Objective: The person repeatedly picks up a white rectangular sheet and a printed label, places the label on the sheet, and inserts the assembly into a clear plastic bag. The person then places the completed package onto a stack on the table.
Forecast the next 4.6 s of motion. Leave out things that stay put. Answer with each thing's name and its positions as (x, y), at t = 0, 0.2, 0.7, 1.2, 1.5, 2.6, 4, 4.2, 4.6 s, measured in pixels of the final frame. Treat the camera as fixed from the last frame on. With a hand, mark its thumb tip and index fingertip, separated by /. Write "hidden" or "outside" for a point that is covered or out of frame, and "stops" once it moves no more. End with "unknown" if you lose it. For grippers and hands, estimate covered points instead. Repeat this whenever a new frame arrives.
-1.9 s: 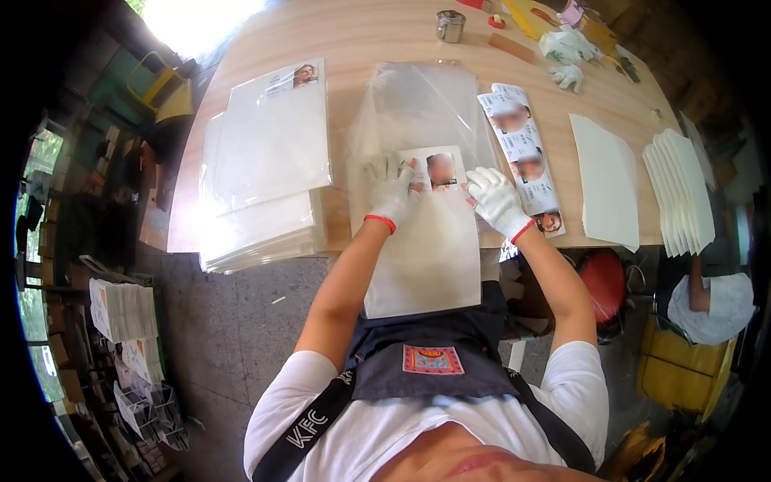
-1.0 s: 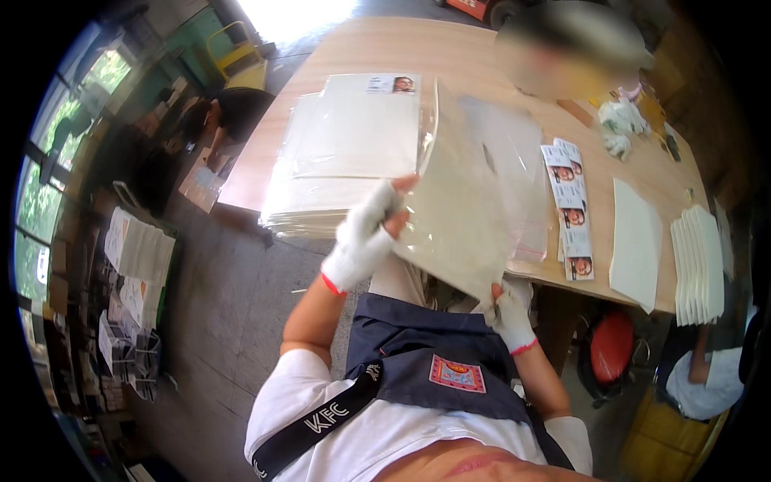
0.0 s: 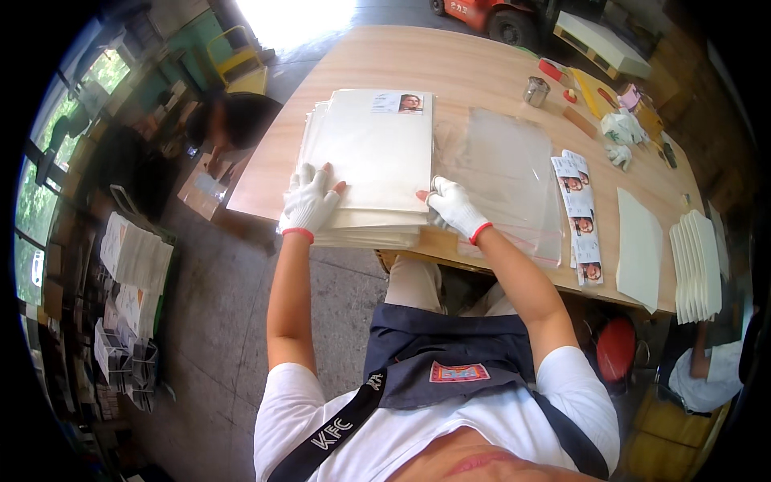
white rectangular sheet: (640, 248) (640, 248) (640, 248) (640, 248) (638, 248) (626, 267) (618, 269) (600, 289) (560, 299)
left hand: (340, 185)/(324, 166) (343, 187)/(326, 168) (337, 190)/(329, 161) (489, 248)/(495, 222) (476, 244)/(490, 226) (479, 178)/(479, 175) (500, 222)/(496, 200) (489, 224)/(488, 210) (465, 223)/(473, 216)
right hand: (424, 190)/(432, 196) (462, 229)/(445, 215) (657, 409)/(666, 376) (622, 294)/(609, 295) (631, 282)/(619, 282) (630, 343)/(625, 328) (625, 341)/(618, 325) (627, 353)/(618, 334) (603, 342)/(593, 327)

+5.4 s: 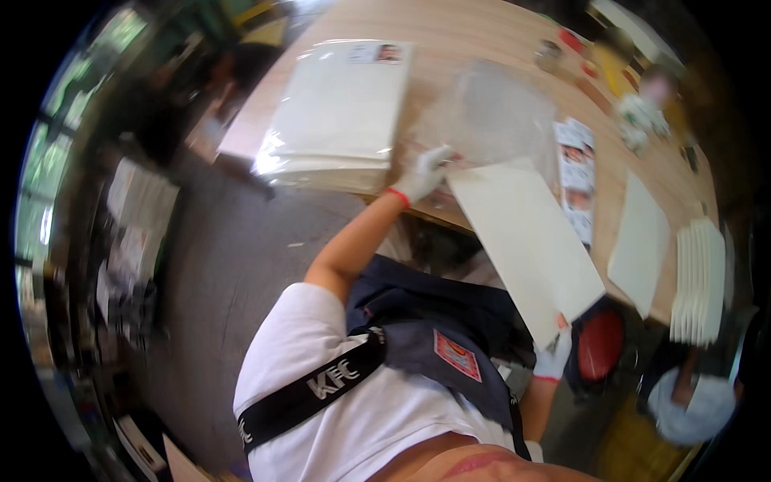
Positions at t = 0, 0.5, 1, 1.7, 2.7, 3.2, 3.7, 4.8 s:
white rectangular sheet: (528, 243) (536, 236) (518, 231) (480, 170) (480, 170) (478, 176) (467, 206) (466, 226)
clear plastic bag: (488, 130) (494, 125) (494, 131) (480, 160) (481, 176) (482, 173) (473, 192) (468, 211)
strip of printed portrait labels: (576, 183) (576, 183) (576, 183) (576, 183) (576, 183) (576, 183) (576, 183) (579, 206)
left hand: (444, 170)/(458, 160) (458, 187)/(459, 162) (512, 205)/(512, 196) (465, 260)/(471, 259) (393, 239)/(396, 230) (411, 235)/(409, 232) (390, 233)/(388, 232) (538, 254)/(538, 253)
right hand: (561, 317)/(554, 304) (562, 313)/(557, 297) (541, 320)/(542, 307) (479, 238)/(466, 243) (557, 344)/(564, 348) (511, 259)/(516, 252) (502, 272)/(502, 271) (582, 266)/(578, 270)

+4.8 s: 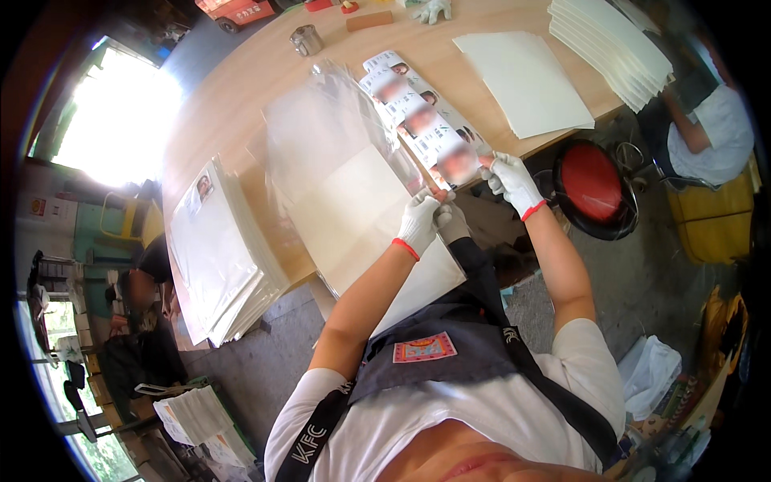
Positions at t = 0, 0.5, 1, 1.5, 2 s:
strip of printed portrait labels: (420, 125) (416, 119) (407, 115) stops
left hand: (439, 192)/(440, 190) (432, 177)/(435, 176) stops
right hand: (484, 158)/(486, 164) (449, 176)/(450, 168) (443, 165)/(448, 164) (446, 171)/(447, 172) (441, 174)/(444, 172)

